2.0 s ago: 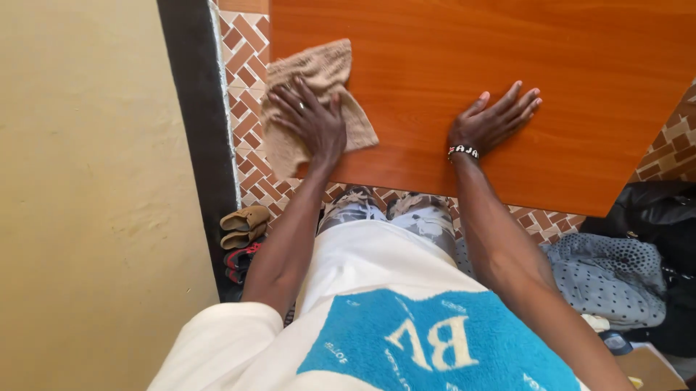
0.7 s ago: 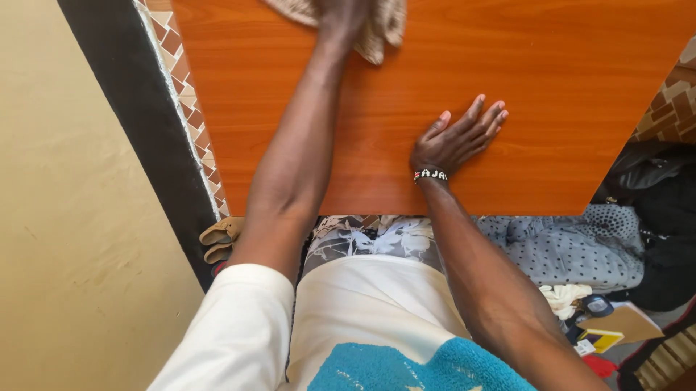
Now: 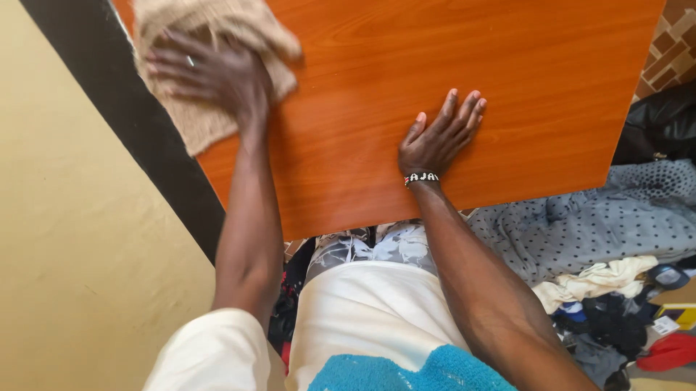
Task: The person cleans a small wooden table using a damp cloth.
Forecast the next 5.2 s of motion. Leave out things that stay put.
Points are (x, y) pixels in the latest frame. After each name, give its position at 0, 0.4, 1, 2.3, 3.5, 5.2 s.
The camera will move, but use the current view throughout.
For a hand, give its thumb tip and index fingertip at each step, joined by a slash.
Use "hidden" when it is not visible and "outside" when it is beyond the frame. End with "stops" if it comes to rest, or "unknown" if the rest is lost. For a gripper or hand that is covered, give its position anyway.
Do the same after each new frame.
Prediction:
beige cleaning cloth: (210, 60) (324, 33) (286, 51) (352, 59) (352, 32) outside
left hand: (228, 4)/(148, 3) (386, 21)/outside (345, 32)/outside (339, 28)/(310, 21) (411, 11)/outside outside
right hand: (425, 111)/(457, 88) (431, 107)/(464, 83) (432, 107)/(466, 84) (429, 101)/(462, 78) (427, 103)/(462, 80) (517, 90)/(552, 76)

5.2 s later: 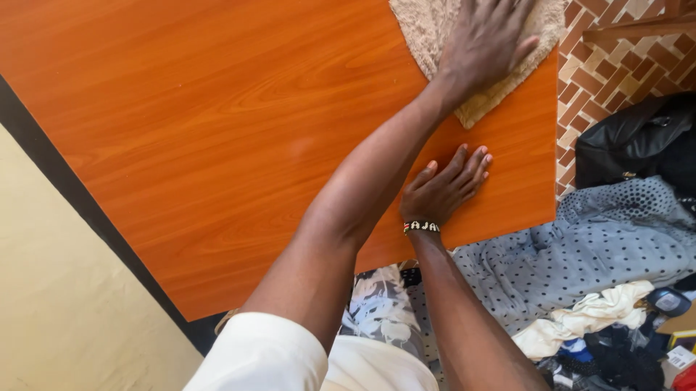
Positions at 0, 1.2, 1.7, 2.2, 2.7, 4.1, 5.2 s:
beige cleaning cloth: (476, 41) (304, 105) (314, 158) (126, 214) (234, 243) (303, 212) (93, 117)
left hand: (536, 31)/outside (350, 51)/(286, 49) (357, 198)/(324, 162) (129, 193)/(76, 206) (310, 245)/(263, 224) (237, 281)/(179, 249) (236, 269)/(187, 242)
right hand: (436, 159)/(465, 144) (432, 165)/(462, 150) (431, 169)/(461, 154) (424, 167)/(454, 155) (421, 161)/(448, 151) (246, 188)/(247, 156) (97, 158)/(63, 122)

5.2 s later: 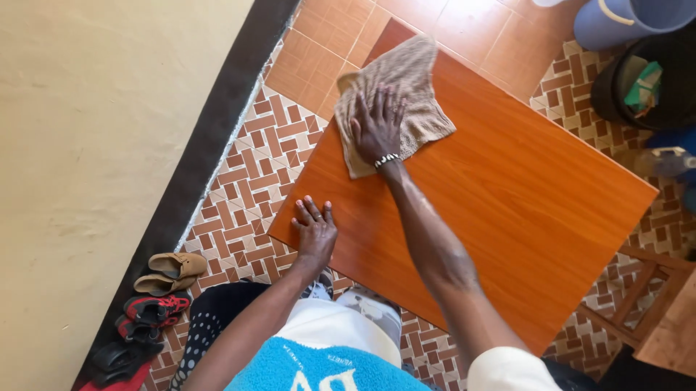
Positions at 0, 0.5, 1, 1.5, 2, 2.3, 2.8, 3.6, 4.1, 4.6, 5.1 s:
beige cleaning cloth: (391, 104) (545, 212) (396, 250) (523, 294) (458, 263) (490, 305) (519, 191) (552, 266) (407, 244) (422, 281) (445, 267)
left hand: (323, 245)/(327, 200) (325, 253)/(326, 203) (330, 260)/(329, 205) (328, 255)/(321, 202) (347, 238)/(293, 202) (349, 237)/(293, 203) (354, 241)/(297, 208) (353, 242)/(298, 210) (354, 247)/(295, 213) (310, 261)/(297, 224) (312, 261)/(297, 223)
right hand: (360, 116)/(372, 89) (529, 192)/(565, 184) (380, 260)/(395, 238) (515, 277)/(546, 278) (424, 271)/(449, 253) (471, 291)/(503, 287) (480, 171)/(518, 164) (527, 253)/(558, 252) (403, 257)/(416, 235) (384, 268)/(415, 263) (433, 281)/(459, 271)

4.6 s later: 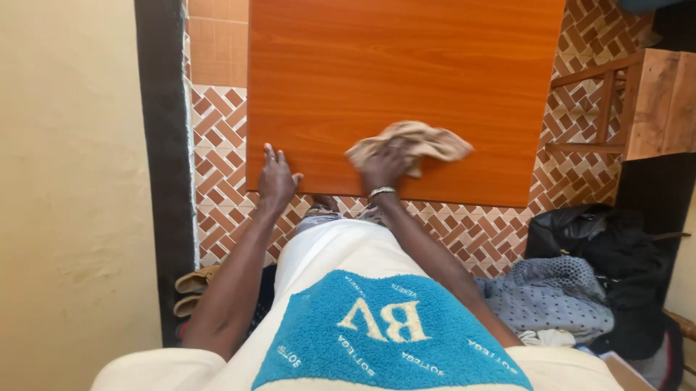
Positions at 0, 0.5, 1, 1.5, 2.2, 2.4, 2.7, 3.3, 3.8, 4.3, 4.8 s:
beige cleaning cloth: (409, 146) (423, 123) (328, 133) (472, 130) (478, 138) (418, 155) (423, 140) (402, 150) (473, 111) (368, 145) (468, 112)
left hand: (304, 175)/(276, 148) (306, 177)/(277, 149) (291, 169)/(269, 148) (301, 177)/(271, 153) (302, 174)/(263, 146) (302, 176)/(263, 147) (302, 174)/(262, 146) (300, 176)/(262, 147) (300, 177)/(264, 149) stops
right hand: (372, 154)/(395, 133) (419, 140)/(436, 119) (343, 169)/(330, 144) (446, 146)/(463, 129) (447, 163)/(466, 145) (399, 173)/(407, 161) (436, 135)/(438, 123) (424, 153)/(414, 154) (510, 100)/(500, 91) (389, 138)/(377, 130) (481, 127)/(474, 131)

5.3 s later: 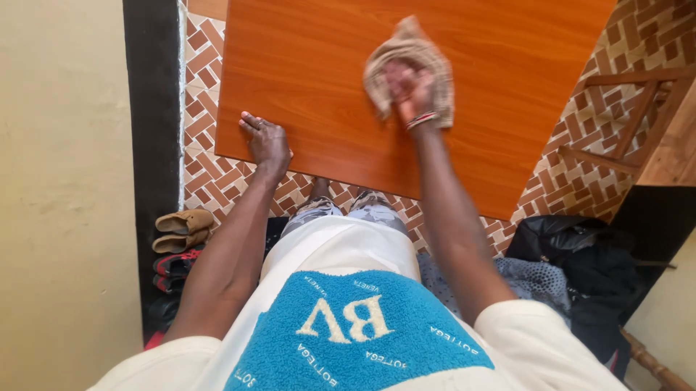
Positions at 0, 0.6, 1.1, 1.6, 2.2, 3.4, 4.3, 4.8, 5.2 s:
beige cleaning cloth: (409, 74) outside (393, 66) (454, 24) (517, 56) (445, 96) outside (531, 8) (300, 111)
left hand: (286, 151)/(259, 115) (290, 154)/(266, 122) (291, 151)/(269, 124) (290, 151)/(269, 125) (285, 147)/(268, 120) (286, 150)/(270, 132) (282, 151)/(272, 137) (287, 149)/(268, 127) (286, 138)/(273, 117)
right hand: (412, 69)/(408, 60) outside (451, 80)/(450, 89) (436, 69)/(459, 53) (493, 63)/(525, 46) (407, 118)/(423, 96) (372, 31)/outside (472, 29)/(502, 1) (315, 141)/(311, 104)

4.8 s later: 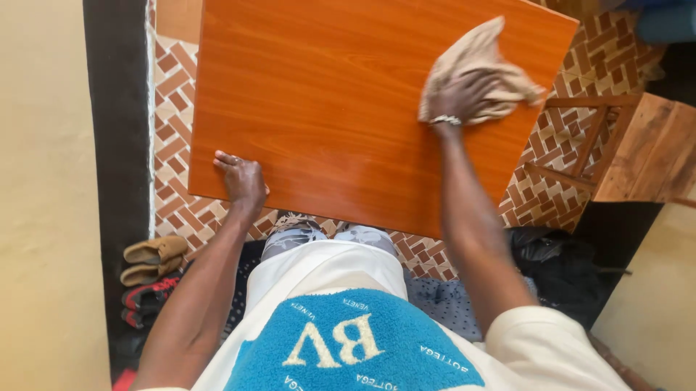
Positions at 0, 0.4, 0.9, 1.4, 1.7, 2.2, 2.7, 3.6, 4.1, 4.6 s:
beige cleaning cloth: (476, 78) (268, 166) (362, 184) (436, 172) (402, 194) (369, 258) (369, 258) (328, 172) (309, 163) (248, 122)
left hand: (260, 188)/(241, 168) (260, 176)/(246, 158) (262, 187)/(250, 171) (263, 188)/(248, 167) (250, 178)/(248, 165) (275, 192)/(249, 168) outside (299, 169)/(304, 176) (324, 183)/(281, 150) (259, 140)/(215, 109)
right hand: (431, 82)/(457, 58) (287, 183)/(282, 150) (337, 172)/(355, 147) (427, 170)/(447, 155) (374, 182)/(399, 164) (397, 228)/(394, 212) outside (330, 193)/(333, 169) (373, 197)/(392, 166) (373, 193)/(395, 165)

